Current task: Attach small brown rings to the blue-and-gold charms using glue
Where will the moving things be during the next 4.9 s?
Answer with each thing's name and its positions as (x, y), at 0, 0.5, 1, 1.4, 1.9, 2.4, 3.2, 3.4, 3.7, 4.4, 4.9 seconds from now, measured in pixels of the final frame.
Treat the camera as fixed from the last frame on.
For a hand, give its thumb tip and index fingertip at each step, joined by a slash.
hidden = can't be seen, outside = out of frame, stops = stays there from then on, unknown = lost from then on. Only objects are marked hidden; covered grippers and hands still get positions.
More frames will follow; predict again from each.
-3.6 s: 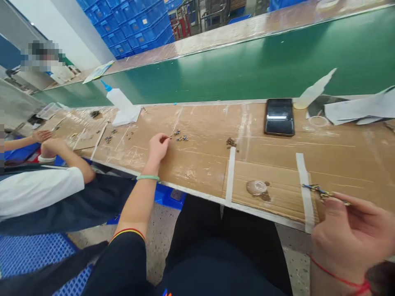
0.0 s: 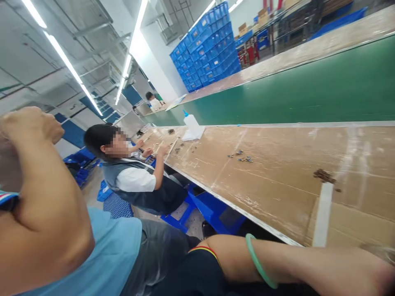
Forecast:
small brown ring: hidden hidden (266, 190) (274, 199) (313, 233) (315, 235) (315, 235) (316, 234) (315, 234) (314, 234) outside

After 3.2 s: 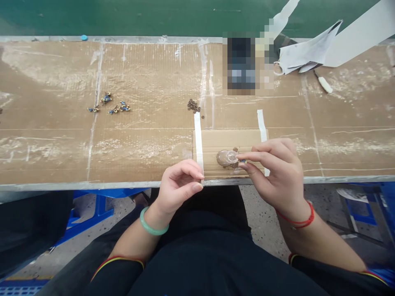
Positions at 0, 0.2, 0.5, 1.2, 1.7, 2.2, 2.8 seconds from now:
blue-and-gold charm: (243, 161) (244, 161) (244, 160) (242, 159) (287, 181) (284, 204) (288, 205)
small brown ring: (201, 182) (201, 181) (201, 181) (200, 181) (256, 187) (268, 204) (271, 204)
left hand: (205, 189)/(202, 184) (205, 190)/(203, 184) (205, 190)/(203, 183) (204, 189)/(202, 183) (263, 197)/(256, 191) (280, 215)/(259, 202) (273, 213)/(262, 202)
right hand: (239, 158)/(235, 161) (241, 158)/(237, 161) (241, 156)/(238, 159) (241, 156)/(239, 157) (292, 178)/(273, 178) (279, 205)/(269, 200) (288, 207)/(272, 199)

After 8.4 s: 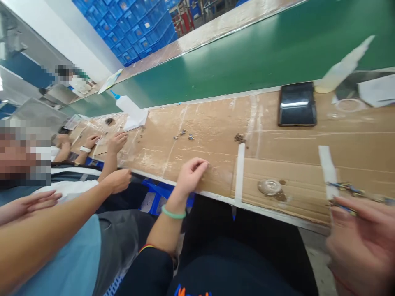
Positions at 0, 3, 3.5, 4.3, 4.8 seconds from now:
blue-and-gold charm: hidden hidden hidden (234, 212) (230, 204)
small brown ring: hidden hidden hidden (155, 188) (183, 204)

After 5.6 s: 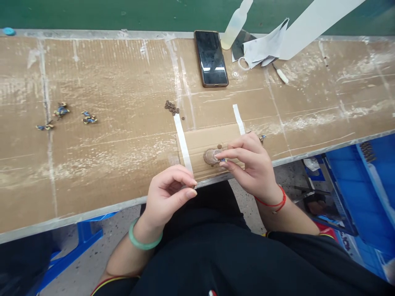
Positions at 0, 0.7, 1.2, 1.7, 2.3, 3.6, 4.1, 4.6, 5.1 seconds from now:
blue-and-gold charm: (223, 160) (235, 158) (271, 187) (287, 207) (301, 212) (323, 193) (326, 196) (316, 198) (248, 140)
small brown ring: (194, 187) (196, 185) (254, 189) (261, 201) (277, 202) (294, 186) (293, 187) (285, 188) hidden
left hand: (202, 192)/(196, 190) (203, 188)/(196, 187) (278, 201)/(241, 194) (288, 214)/(239, 202) (270, 215)/(282, 207) (260, 218)/(315, 191) (263, 227)/(307, 191) (250, 230)/(281, 190) (179, 169)/(176, 138)
right hand: (220, 159)/(214, 159) (231, 158)/(226, 157) (270, 188)/(251, 183) (274, 208)/(263, 202) (282, 210)/(281, 203) (315, 193)/(314, 189) (320, 199)/(302, 190) (306, 200)/(324, 199) (243, 146)/(245, 138)

